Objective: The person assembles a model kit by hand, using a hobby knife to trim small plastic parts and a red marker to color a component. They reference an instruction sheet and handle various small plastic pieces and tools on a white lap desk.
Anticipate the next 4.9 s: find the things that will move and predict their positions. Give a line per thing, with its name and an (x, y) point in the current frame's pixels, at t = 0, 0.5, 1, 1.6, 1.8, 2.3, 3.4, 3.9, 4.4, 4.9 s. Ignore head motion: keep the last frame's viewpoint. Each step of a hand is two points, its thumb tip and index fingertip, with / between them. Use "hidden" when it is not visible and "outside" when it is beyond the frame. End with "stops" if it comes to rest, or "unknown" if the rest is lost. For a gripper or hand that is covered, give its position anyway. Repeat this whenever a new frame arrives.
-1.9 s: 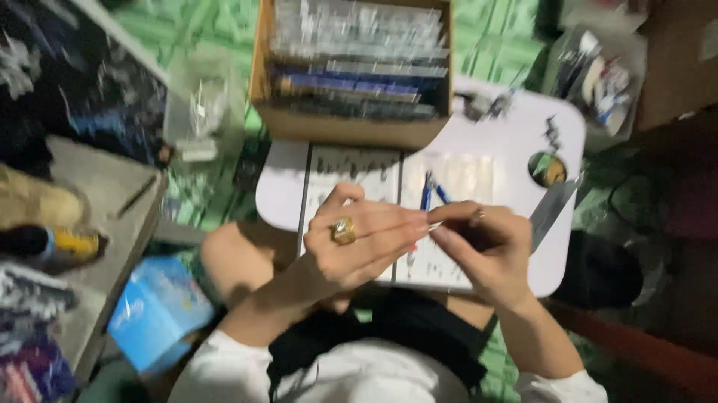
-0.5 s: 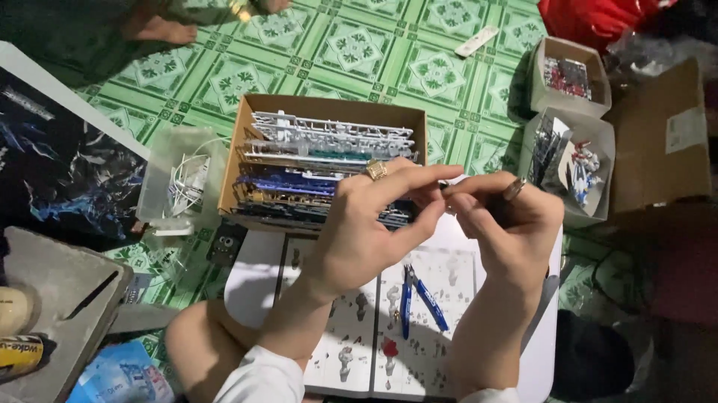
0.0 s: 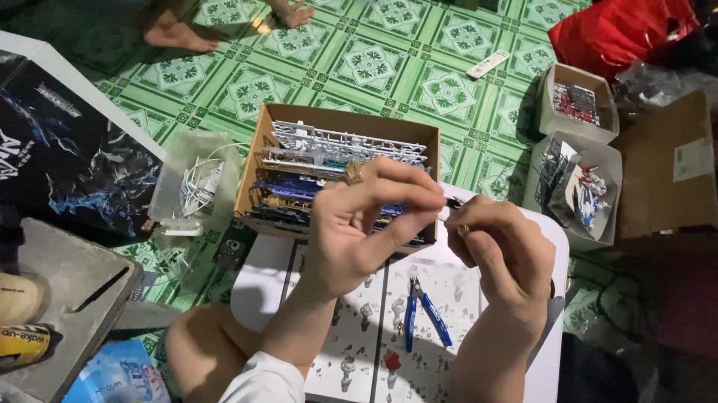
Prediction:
hobby knife with black handle: (463, 231) (465, 239) (462, 229) (450, 211) (450, 208) (449, 208) (468, 217) (463, 218) (463, 211) (476, 221)
tiny plastic model part: (444, 206) (454, 229) (456, 222) (443, 202) (444, 197) (444, 195) (449, 199) (443, 199) (443, 193) (449, 194)
left hand: (431, 216)/(437, 205) (444, 237)/(449, 217) (444, 229)/(452, 209) (436, 208)/(446, 187) (435, 205)/(443, 180) (436, 202)/(440, 188) (443, 204)/(442, 191) (432, 202)/(439, 193) (434, 197)/(439, 188) (442, 200)/(446, 189)
right hand: (476, 236)/(456, 226) (476, 243)/(463, 226) (469, 233)/(461, 217) (460, 212)/(453, 203) (462, 207)/(454, 201) (452, 214)/(452, 202) (448, 213)/(457, 206) (448, 214)/(455, 201) (447, 207)/(454, 192) (448, 207)/(463, 194)

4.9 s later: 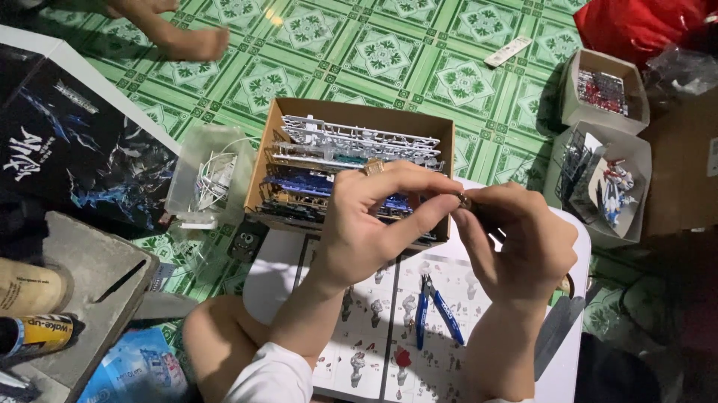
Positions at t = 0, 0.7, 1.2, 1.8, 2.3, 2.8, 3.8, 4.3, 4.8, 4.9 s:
hobby knife with black handle: (489, 224) (485, 223) (487, 227) (485, 214) (456, 205) (452, 210) (451, 211) (425, 204) (436, 197) (431, 196)
left hand: (452, 204)/(457, 192) (454, 203)/(460, 186) (459, 206)/(465, 187) (455, 209)/(459, 181) (447, 201)/(454, 183) (458, 202)/(467, 199) (460, 227)/(458, 209) (456, 218)/(445, 200) (449, 208)/(466, 189) (440, 202)/(464, 182)
right hand: (459, 209)/(476, 195) (460, 209)/(467, 194) (456, 209)/(476, 198) (460, 211)/(460, 188) (461, 208)/(447, 204) (465, 215)/(433, 236) (444, 223)/(443, 243) unknown

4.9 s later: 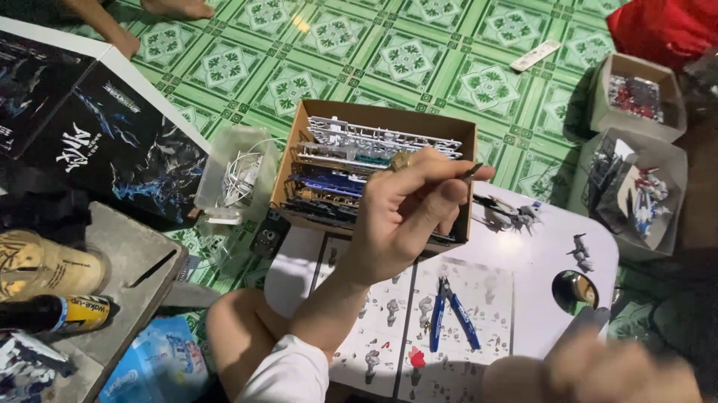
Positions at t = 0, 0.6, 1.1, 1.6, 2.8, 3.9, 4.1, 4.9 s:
hobby knife with black handle: (447, 188) (455, 207) (466, 190) (461, 186) (462, 201) stops
left hand: (456, 193)/(480, 176) (453, 200)/(486, 186) (455, 196)/(477, 165) (455, 198)/(467, 159) (452, 190)/(460, 180) stops
right hand: (642, 395)/(609, 383) (463, 223)/(441, 234) (459, 207)/(444, 208) (459, 209)/(442, 216) (462, 208)/(453, 193) (459, 209)/(460, 197) (467, 204)/(454, 192) (457, 208)/(466, 197)

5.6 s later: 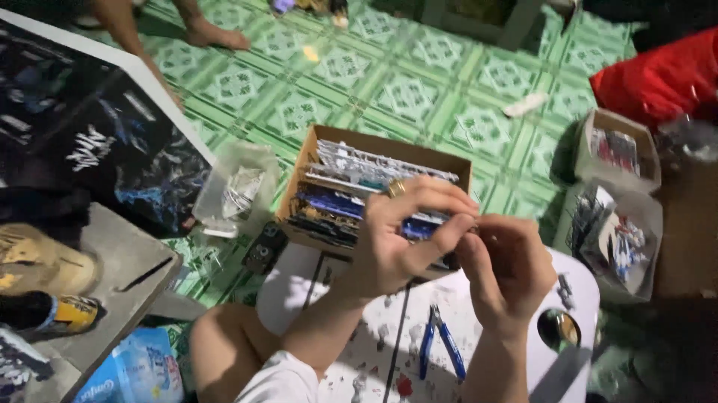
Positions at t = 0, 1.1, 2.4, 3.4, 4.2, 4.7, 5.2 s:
hobby knife with black handle: (472, 231) (471, 229) (468, 230) (455, 234) (453, 231) (451, 237) (452, 243)
left hand: (468, 223)/(470, 217) (477, 220)/(475, 218) (471, 216)/(470, 215) (473, 229)/(478, 218) (473, 226)/(481, 221) (474, 218)/(489, 217) (476, 230)/(481, 217)
right hand: (466, 238)/(474, 228) (466, 235)/(462, 227) (468, 235)/(459, 228) (464, 233)/(457, 234) (461, 234)/(444, 255) (456, 233)/(449, 231) (448, 240)/(443, 233)

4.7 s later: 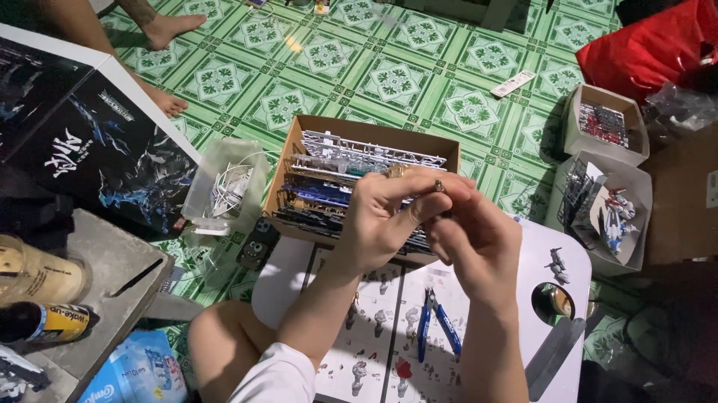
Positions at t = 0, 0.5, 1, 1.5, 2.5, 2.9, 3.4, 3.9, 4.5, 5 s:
hobby knife with black handle: (436, 218) (438, 224) (453, 224) (450, 224) (460, 236) (462, 230) (447, 219) (444, 209) (447, 216) (434, 220)
left hand: (455, 196)/(471, 194) (459, 208)/(463, 195) (432, 200)/(435, 182) (421, 196)/(430, 194) (420, 197)/(423, 189) (439, 213)/(432, 191) (438, 217)/(431, 191) (447, 210)/(450, 202) (450, 218)/(449, 200) (422, 191)/(436, 177)
right hand: (441, 214)/(435, 212) (434, 221)/(429, 215) (433, 215)/(429, 208) (437, 218)/(433, 196) (439, 218)/(430, 197) (444, 217)/(437, 200) (447, 224)/(428, 226) (445, 220)/(433, 228) (451, 225)/(433, 237) (435, 223)/(421, 228)

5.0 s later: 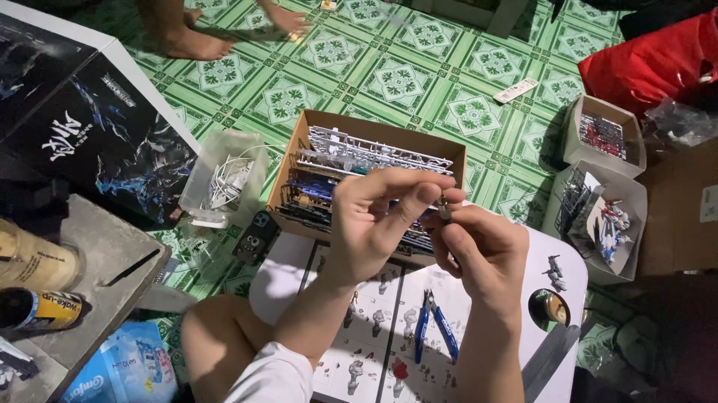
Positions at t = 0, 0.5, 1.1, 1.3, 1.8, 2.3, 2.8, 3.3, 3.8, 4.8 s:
hobby knife with black handle: (447, 222) (447, 216) (451, 213) (452, 226) (459, 249) (389, 368) (443, 395) outside outside (606, 340)
small gold model part: (355, 297) (355, 297) (355, 297) (355, 297) (355, 297) (355, 297) (355, 297) (356, 294) (463, 327) (539, 258)
left hand: (442, 191)/(456, 179) (441, 188)/(453, 182) (464, 212)/(474, 206) (476, 207)/(482, 196) (457, 248)/(470, 218) (363, 383)/(380, 362) (326, 331)/(330, 322) (355, 300)/(355, 293) (433, 332)/(452, 333) (517, 270)/(519, 256)
right hand: (448, 225)/(433, 229) (448, 223)/(434, 227) (453, 224)/(445, 224) (458, 234)/(440, 240) (468, 261)/(436, 271) (375, 380)/(354, 344) (440, 400)/(427, 388) (461, 397)/(447, 374) (521, 388)/(498, 348) (593, 315)/(575, 288)

